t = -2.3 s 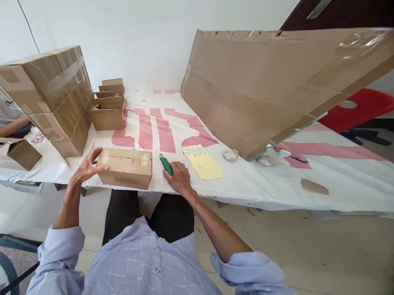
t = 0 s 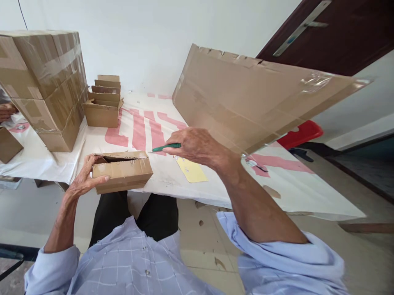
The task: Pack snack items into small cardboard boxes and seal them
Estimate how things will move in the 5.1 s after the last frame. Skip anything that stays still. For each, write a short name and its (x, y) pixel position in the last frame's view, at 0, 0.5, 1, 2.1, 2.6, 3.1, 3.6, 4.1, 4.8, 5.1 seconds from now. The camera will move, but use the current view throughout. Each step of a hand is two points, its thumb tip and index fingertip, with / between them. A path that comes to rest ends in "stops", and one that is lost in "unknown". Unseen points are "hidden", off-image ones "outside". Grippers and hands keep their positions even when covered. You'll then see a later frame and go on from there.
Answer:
green utility knife: (167, 147) (163, 155) (166, 148) (151, 158) (162, 167) stops
left hand: (109, 175)/(106, 159) (108, 173)/(105, 159) (108, 175)/(101, 150) (109, 174)/(101, 155) (109, 175)/(102, 156) (111, 175)/(105, 155) (116, 171)/(114, 156) (136, 167)/(138, 163) (135, 164)/(138, 156) (136, 164)/(139, 155)
right hand: (158, 149)/(164, 153) (165, 156)/(161, 158) (164, 148)/(166, 152) (143, 159)/(141, 161) (142, 147)/(140, 149) (143, 144)/(153, 148) (143, 145)/(151, 147) (141, 145)/(146, 148) (141, 145)/(147, 150) (139, 145)/(148, 147)

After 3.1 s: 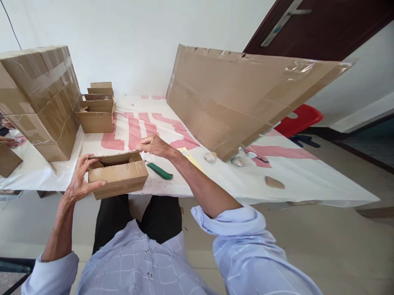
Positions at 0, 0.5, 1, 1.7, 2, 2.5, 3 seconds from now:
left hand: (106, 181)/(100, 162) (111, 177)/(108, 162) (132, 171)/(134, 167) (130, 168)/(133, 160) (131, 168)/(134, 159) (131, 171)/(134, 164) (119, 155)/(117, 150)
right hand: (136, 148)/(146, 151) (136, 149)/(144, 150) (135, 149)/(140, 152) (134, 149)/(140, 153) (132, 149)/(142, 150) (132, 142)/(139, 144) (157, 144)/(156, 151)

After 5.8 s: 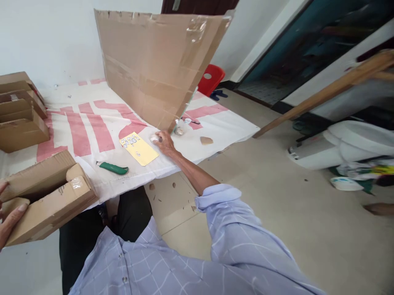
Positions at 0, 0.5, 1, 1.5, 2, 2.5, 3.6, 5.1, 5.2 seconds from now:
small brown cardboard box: hidden (52, 203) (58, 207) (54, 213) (52, 217) (50, 219) (63, 212) (68, 202) (56, 213)
right hand: (155, 141)/(154, 137) (160, 142)/(158, 138) (131, 144)/(127, 141) (28, 225)/(19, 228) (20, 227)/(21, 235) (21, 225)/(29, 233) (74, 240)/(63, 242) (81, 199)/(74, 201) (80, 199)/(72, 201)

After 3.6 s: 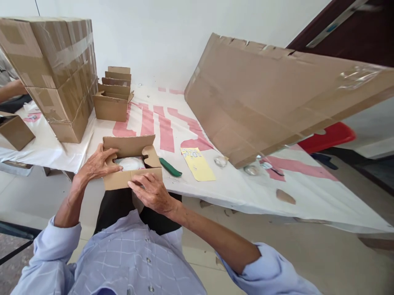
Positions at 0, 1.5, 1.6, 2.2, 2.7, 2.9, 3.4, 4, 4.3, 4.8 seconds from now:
small brown cardboard box: (131, 166) (127, 163) (128, 163) (134, 161) (136, 154) stops
pink and white packet: (130, 164) (122, 166) (122, 166) (130, 152) (150, 123) (142, 121) (131, 97) (131, 111) (131, 115) (131, 105)
right hand: (135, 187)/(127, 184) (139, 167)/(133, 165) (139, 166)/(131, 165) (141, 154)/(131, 143) (162, 119)/(158, 108) (174, 101)/(150, 110) unknown

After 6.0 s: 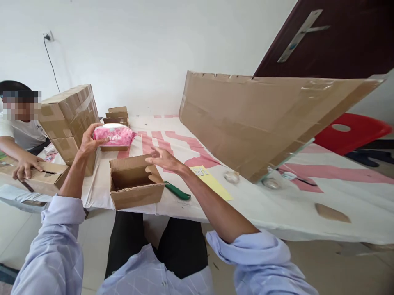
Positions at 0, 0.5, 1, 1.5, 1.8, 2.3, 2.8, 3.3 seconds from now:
small brown cardboard box: (137, 184) (138, 178) (142, 177) (145, 168) (141, 158) (113, 158) (111, 155) (116, 143)
green utility knife: (177, 192) (177, 192) (177, 192) (177, 192) (177, 192) (177, 192) (177, 192) (177, 182)
pink and white packet: (113, 135) (119, 147) (121, 145) (125, 143) (125, 143) hidden hidden hidden
left hand: (109, 140)/(102, 126) (117, 153)/(112, 145) (123, 154)/(119, 153) (107, 157)/(103, 153) (108, 189)/(106, 189) (126, 181)/(126, 183) (119, 170)/(117, 177) (120, 157)/(115, 166)
right hand: (143, 160)/(144, 149) (151, 170)/(157, 175) (156, 170)/(158, 175) (161, 164)/(159, 165) (157, 159)/(156, 162) (131, 148)/(131, 151) (162, 177)/(160, 173) (174, 190)/(173, 186)

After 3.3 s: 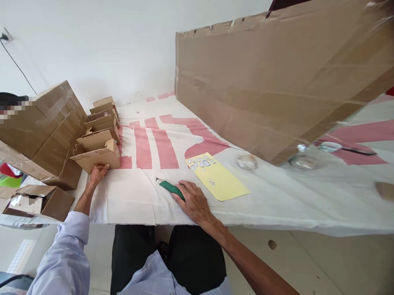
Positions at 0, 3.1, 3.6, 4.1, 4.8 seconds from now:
small brown cardboard box: (97, 153) (103, 144) stops
small brown cardboard box: (41, 202) hidden (112, 189) (112, 186) (119, 189)
right hand: (175, 192)/(173, 187) (174, 187)/(175, 183) (175, 188)/(177, 185) (175, 187)/(178, 184) (177, 190)/(181, 187)

